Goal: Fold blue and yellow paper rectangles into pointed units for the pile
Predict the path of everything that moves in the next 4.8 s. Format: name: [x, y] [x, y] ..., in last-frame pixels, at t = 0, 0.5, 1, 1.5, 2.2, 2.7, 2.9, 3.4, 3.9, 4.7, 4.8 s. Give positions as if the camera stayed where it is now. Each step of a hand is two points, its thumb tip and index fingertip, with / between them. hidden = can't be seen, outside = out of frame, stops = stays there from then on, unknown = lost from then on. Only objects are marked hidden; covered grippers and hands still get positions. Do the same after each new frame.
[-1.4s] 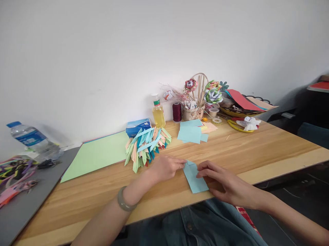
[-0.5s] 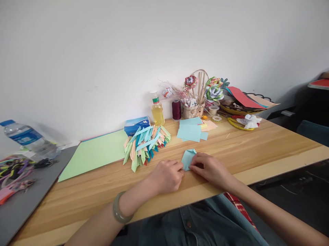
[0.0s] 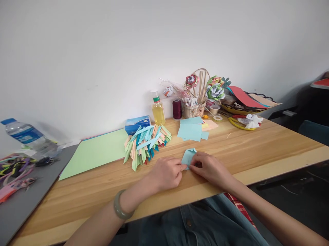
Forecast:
light blue folded paper: [188, 159] [189, 160] [188, 158] [188, 162] [186, 161] [186, 161] [186, 161] [186, 162] [186, 161] [183, 151] [184, 152]
left hand: [180, 170]/[186, 169] [180, 168]/[184, 170] [179, 164]/[184, 162] [171, 157]/[179, 158] [174, 159]/[177, 154] [174, 158]/[178, 156] [175, 158]/[178, 156] [171, 157]/[180, 155] [171, 156]/[180, 155] [176, 159]/[176, 160] [177, 160]/[176, 161]
right hand: [193, 165]/[194, 168] [198, 167]/[191, 169] [188, 172]/[184, 168] [185, 150]/[185, 152] [184, 150]/[182, 151] [184, 150]/[182, 153] [183, 151]/[182, 153] [183, 152]/[181, 154] [191, 151]/[182, 154] [199, 156]/[192, 155] [199, 156]/[192, 157]

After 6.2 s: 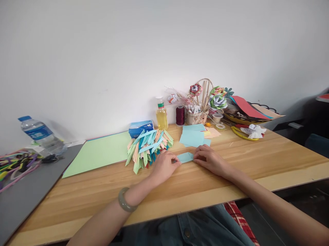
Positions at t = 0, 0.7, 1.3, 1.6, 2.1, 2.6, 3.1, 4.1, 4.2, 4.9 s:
left hand: [179, 162]/[179, 164] [178, 161]/[179, 166] [178, 162]/[176, 163] [178, 162]/[184, 158] [182, 163]/[188, 166] [174, 161]/[180, 164] [178, 162]/[180, 157] [179, 166]/[182, 165] [177, 163]/[179, 163] [182, 171]/[179, 167]
right hand: [195, 159]/[195, 161] [194, 157]/[195, 161] [193, 157]/[197, 159] [193, 157]/[197, 158] [204, 161]/[192, 162] [204, 165]/[193, 165] [187, 158]/[180, 158] [191, 161]/[189, 159] [191, 161]/[189, 159] [198, 162]/[193, 163]

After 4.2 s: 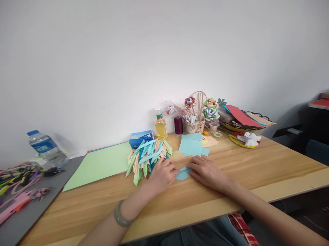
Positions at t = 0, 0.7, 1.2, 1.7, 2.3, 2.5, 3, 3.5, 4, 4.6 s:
left hand: [176, 173]/[178, 173] [181, 181]/[178, 177] [174, 172]/[173, 174] [174, 173]/[176, 169] [176, 175]/[177, 175] [178, 176]/[176, 175] [177, 172]/[176, 175] [175, 172]/[178, 171] [180, 182]/[187, 178] [184, 188]/[191, 179]
right hand: [190, 171]/[188, 169] [197, 171]/[192, 173] [190, 168]/[188, 169] [188, 168]/[189, 172] [189, 168]/[189, 171] [190, 169]/[191, 171] [188, 167]/[191, 170] [189, 166]/[190, 170] [190, 166]/[191, 167] [194, 180]/[183, 171]

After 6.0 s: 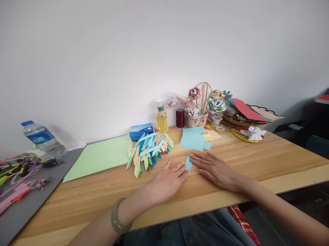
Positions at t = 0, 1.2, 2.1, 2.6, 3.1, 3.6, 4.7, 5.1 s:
left hand: [180, 180]/[190, 173] [182, 175]/[180, 177] [183, 175]/[179, 175] [177, 168]/[179, 172] [177, 165]/[176, 171] [177, 167]/[173, 170] [176, 176]/[182, 171] [175, 177]/[176, 179]
right hand: [200, 172]/[189, 159] [192, 179]/[183, 163] [191, 170]/[189, 170] [189, 163]/[188, 166] [187, 162]/[190, 164] [185, 162]/[191, 163] [187, 160]/[193, 160] [190, 159]/[192, 160]

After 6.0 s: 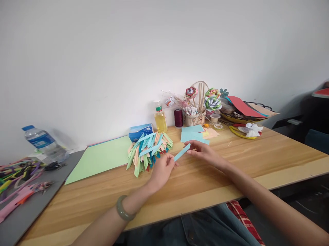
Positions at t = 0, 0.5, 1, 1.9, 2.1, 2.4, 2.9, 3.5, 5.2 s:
light blue folded paper: [181, 152] [178, 152] [177, 156] [180, 152] [187, 133] [143, 139] [146, 138] stops
left hand: [173, 160]/[176, 163] [179, 158]/[179, 161] [184, 162]/[182, 164] [181, 157]/[182, 163] [183, 160]/[184, 165] [185, 165]/[186, 169] [185, 165]/[186, 169] [186, 165]/[187, 171] [186, 167]/[188, 159]
right hand: [187, 152]/[184, 148] [178, 149]/[180, 153] [173, 151]/[176, 155] [178, 142]/[182, 146] [181, 126]/[184, 130] [145, 133]/[144, 133] [163, 131]/[161, 131] [196, 141]/[191, 135] unknown

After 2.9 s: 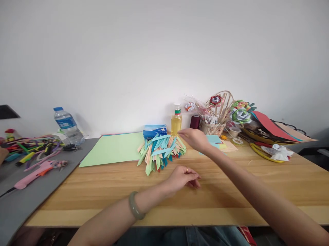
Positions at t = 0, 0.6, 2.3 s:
left hand: [201, 175]/[201, 180] [202, 176]/[202, 182] [200, 177]/[201, 169]
right hand: [180, 135]/[177, 135] [212, 152]/[206, 145] unknown

